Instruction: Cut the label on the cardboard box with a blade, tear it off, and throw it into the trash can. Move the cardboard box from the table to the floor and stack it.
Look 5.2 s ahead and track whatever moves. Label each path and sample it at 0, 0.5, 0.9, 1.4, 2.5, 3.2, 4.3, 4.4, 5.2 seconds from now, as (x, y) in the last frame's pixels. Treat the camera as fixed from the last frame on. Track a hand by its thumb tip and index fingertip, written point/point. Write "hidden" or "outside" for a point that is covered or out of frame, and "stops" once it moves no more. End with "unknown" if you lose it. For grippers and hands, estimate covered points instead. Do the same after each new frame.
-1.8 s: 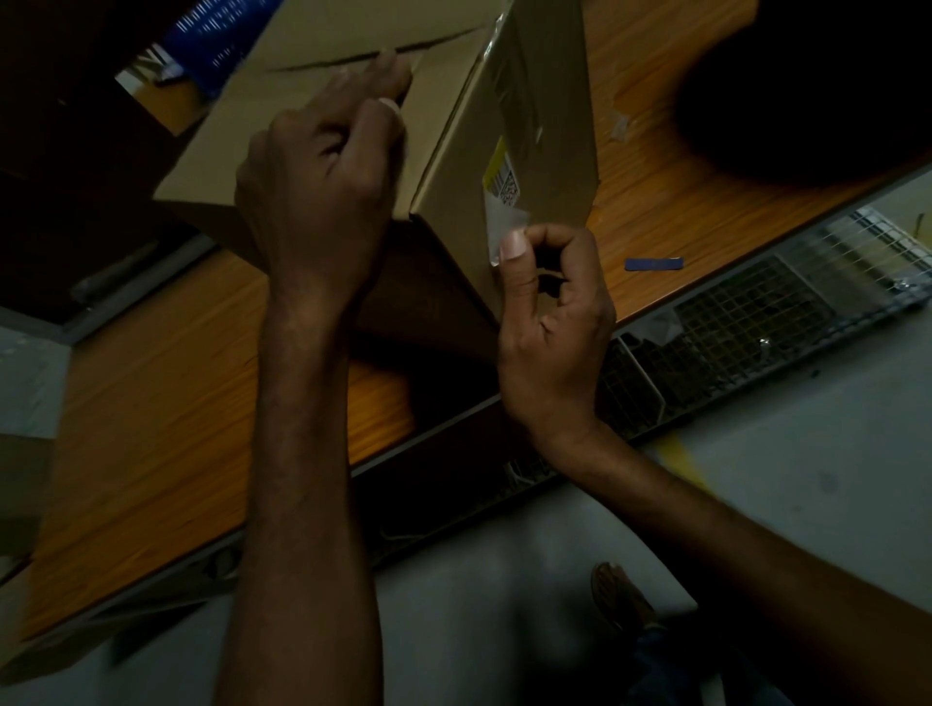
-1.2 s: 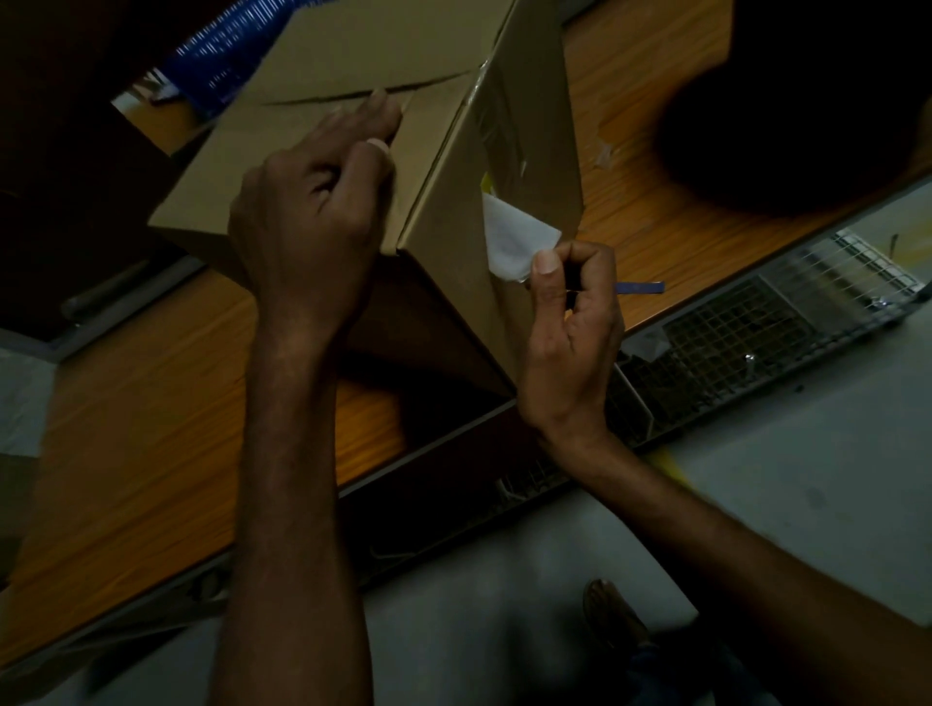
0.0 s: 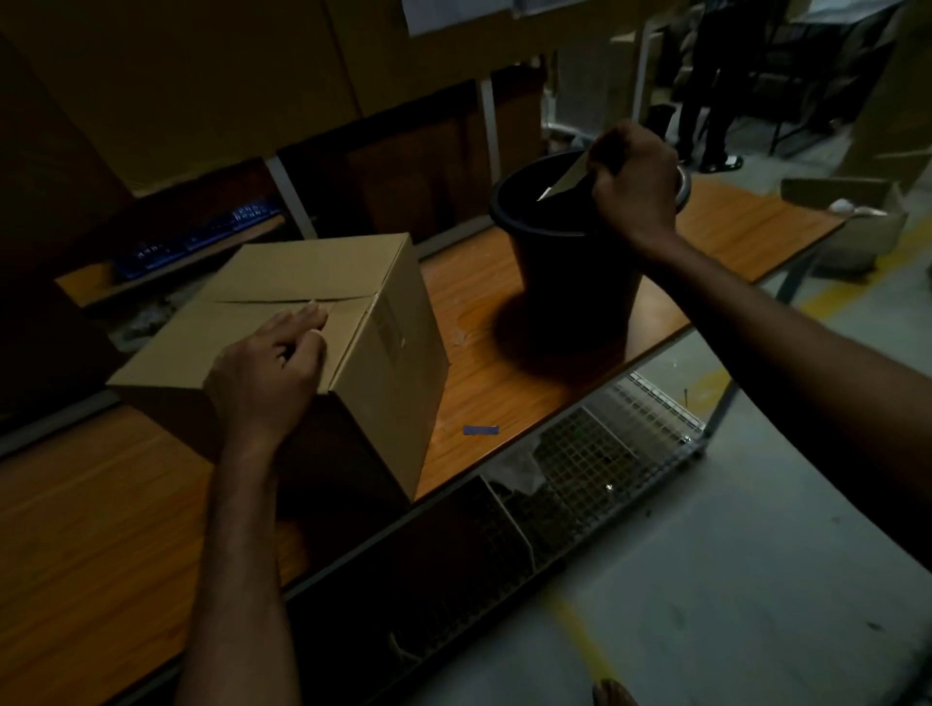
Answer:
yellow and white barcode label: (568, 176) (582, 200) hidden hidden hidden hidden hidden hidden hidden
right hand: (608, 159)/(600, 153) (602, 191)/(588, 172) (585, 174)/(586, 167) (359, 472)/(363, 410) (380, 424)/(385, 382) (376, 411)/(384, 370) (380, 425)/(387, 386) (369, 433)/(374, 390) (371, 395)/(380, 354)

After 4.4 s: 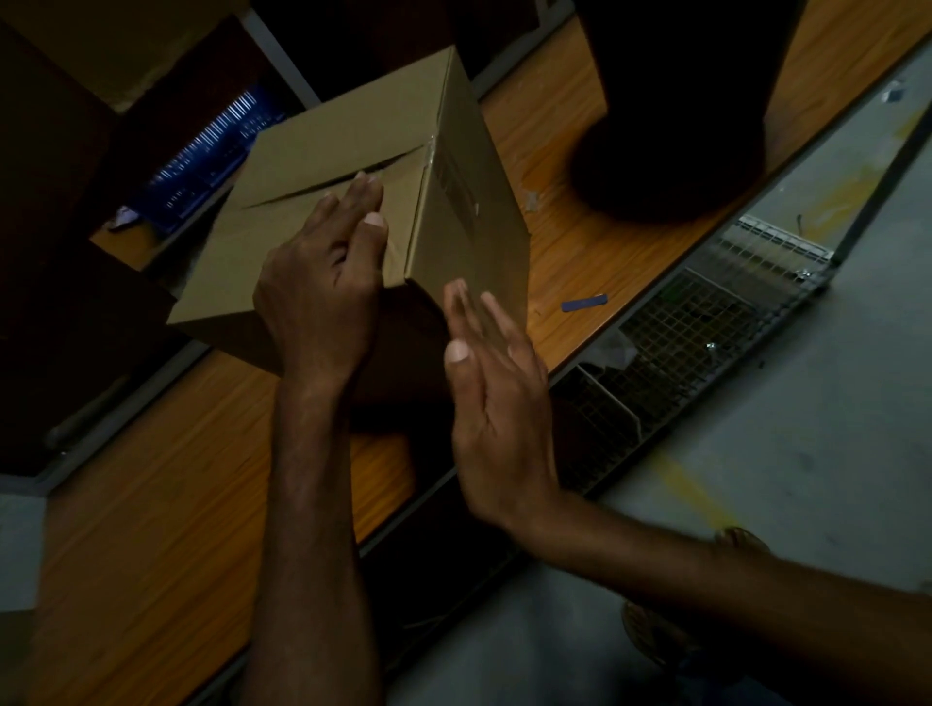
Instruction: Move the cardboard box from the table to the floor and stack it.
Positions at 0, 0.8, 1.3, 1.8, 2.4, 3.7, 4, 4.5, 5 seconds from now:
brown cardboard box: (382, 229) (382, 229) (382, 229) (379, 240) (367, 264) (286, 650) outside outside outside
left hand: (364, 210)/(364, 173) (365, 212)/(368, 174) (363, 218)/(364, 181) (300, 262)/(293, 224) (243, 305)/(196, 298) outside outside outside outside
right hand: (468, 325)/(458, 273) (460, 275)/(454, 224) (475, 361)/(451, 313) (403, 107)/(394, 90) (333, 178)/(294, 141) (88, 555)/(118, 517) outside outside outside

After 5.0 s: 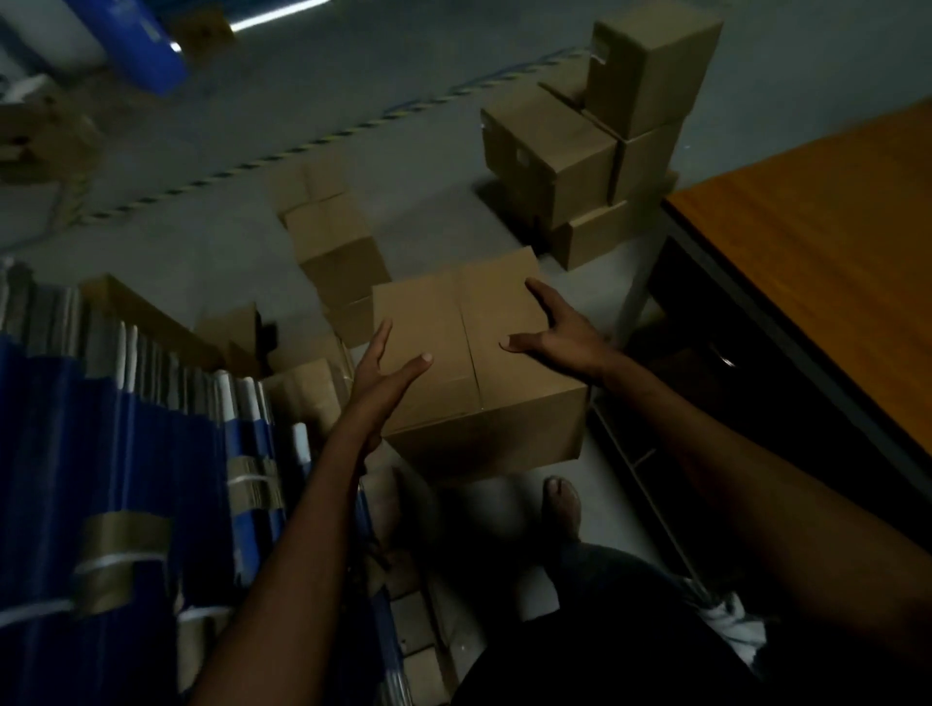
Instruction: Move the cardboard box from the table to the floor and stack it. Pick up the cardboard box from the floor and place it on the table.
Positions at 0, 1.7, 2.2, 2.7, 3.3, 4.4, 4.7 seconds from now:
brown cardboard box: (478, 364) hidden hidden (364, 316) (364, 267) hidden hidden

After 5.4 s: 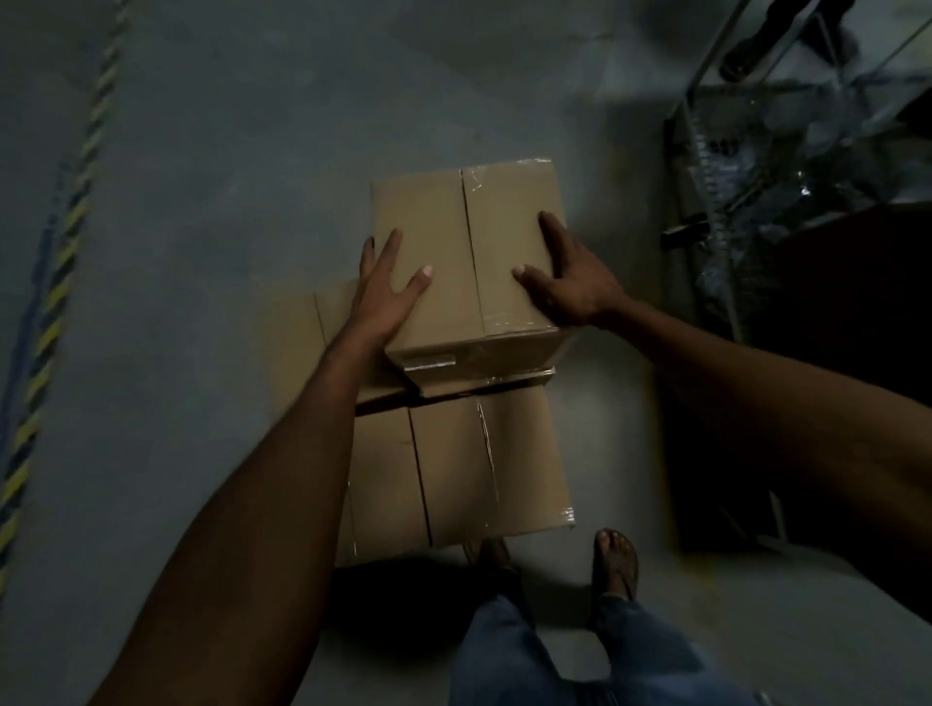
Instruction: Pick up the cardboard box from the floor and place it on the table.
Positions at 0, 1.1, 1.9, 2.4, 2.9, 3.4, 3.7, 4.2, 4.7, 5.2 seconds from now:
brown cardboard box with shiny tape: (470, 274) (650, 450) outside outside outside hidden hidden hidden hidden hidden
left hand: (430, 268)/(398, 232) (681, 406)/(659, 343) outside outside unknown
right hand: (514, 265)/(545, 213) (765, 463)/(806, 430) outside outside unknown

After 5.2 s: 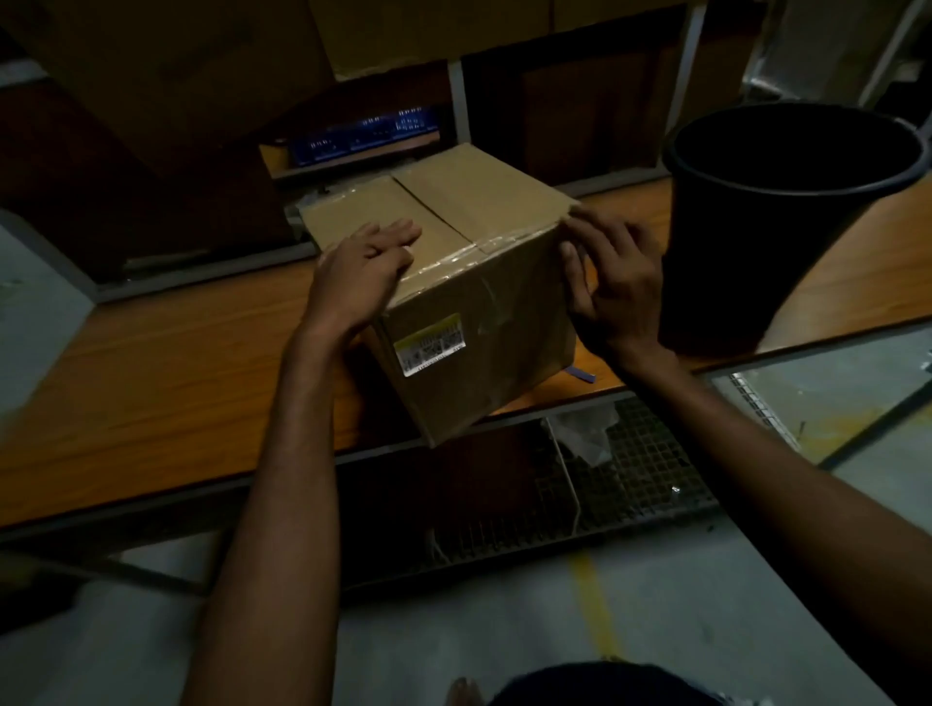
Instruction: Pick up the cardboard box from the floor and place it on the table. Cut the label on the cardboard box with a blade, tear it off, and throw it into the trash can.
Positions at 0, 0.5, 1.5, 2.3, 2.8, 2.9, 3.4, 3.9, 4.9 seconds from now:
brown cardboard box with shiny tape: (449, 288) (465, 279) (454, 273) (460, 267) (467, 257) stops
small blue blade: (581, 374) (583, 354) (588, 291) (538, 328) (514, 377) (505, 377) (502, 361) stops
left hand: (407, 245)/(420, 220) (417, 245)/(427, 219) (444, 226)/(450, 204) (469, 230)/(478, 204) stops
right hand: (573, 242)/(573, 226) (567, 394)/(572, 368) (596, 291)/(583, 282) (549, 336)/(549, 321) (519, 389)/(524, 372) (509, 392)/(518, 376) (501, 380)/(512, 361) (499, 381)/(511, 366) (502, 374)/(512, 359)

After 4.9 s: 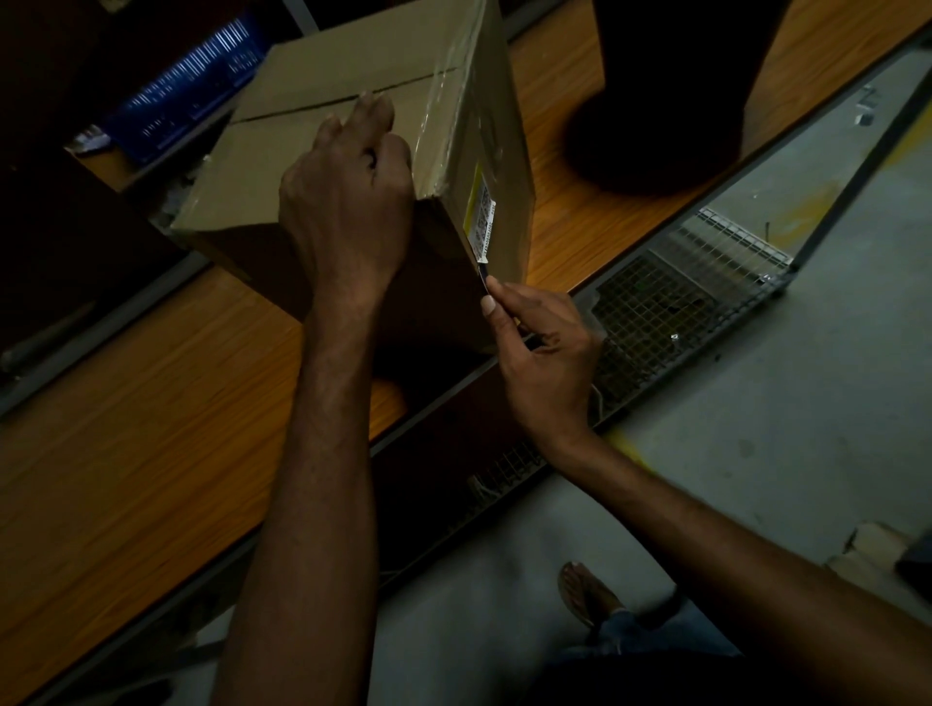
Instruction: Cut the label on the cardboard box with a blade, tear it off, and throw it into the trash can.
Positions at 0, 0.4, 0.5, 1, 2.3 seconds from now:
small blue blade: (486, 282) (487, 269) (485, 275) (489, 277) (479, 261)
right hand: (496, 299)/(500, 277) (498, 291)/(501, 270) (496, 296)/(501, 276) (498, 293)/(501, 272) (490, 281)/(493, 261)

